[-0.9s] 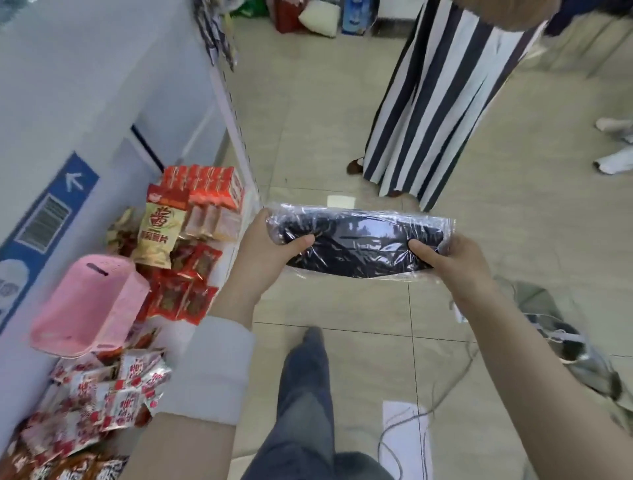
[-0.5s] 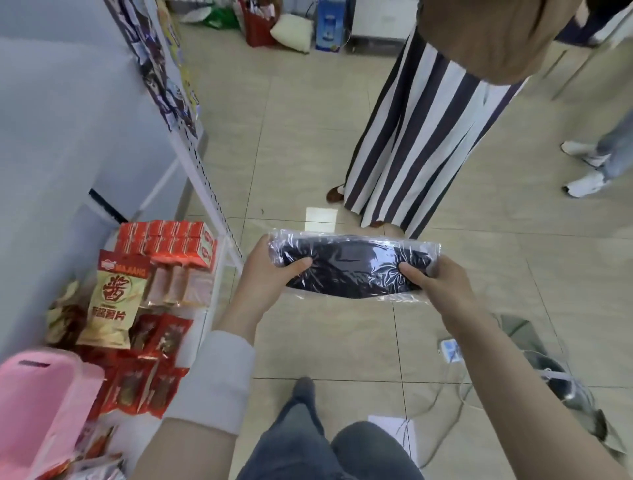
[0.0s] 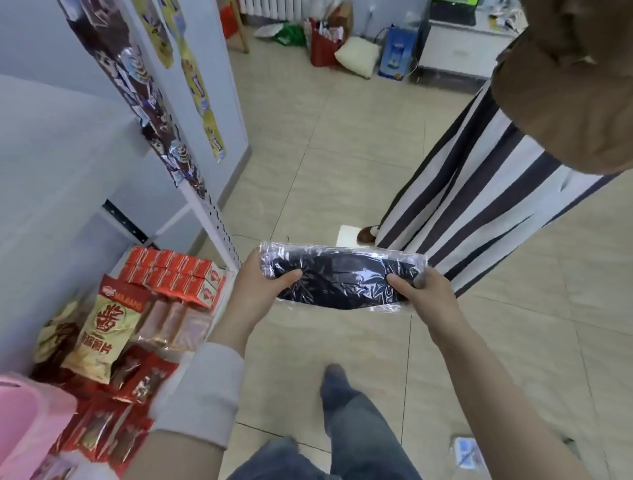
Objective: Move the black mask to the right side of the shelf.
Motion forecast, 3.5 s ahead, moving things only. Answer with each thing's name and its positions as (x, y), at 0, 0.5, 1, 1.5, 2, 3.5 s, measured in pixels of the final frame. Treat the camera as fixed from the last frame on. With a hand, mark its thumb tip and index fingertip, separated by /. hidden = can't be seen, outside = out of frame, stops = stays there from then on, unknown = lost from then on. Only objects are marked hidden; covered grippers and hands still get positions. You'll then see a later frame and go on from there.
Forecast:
black masks in clear plastic wrap: (343, 278) (298, 196) (4, 278) outside hidden hidden
left hand: (301, 267)/(273, 244) (255, 201)/(227, 195) outside unknown
right hand: (385, 270)/(417, 292) (335, 177)/(351, 183) (64, 211)/(83, 189) outside unknown

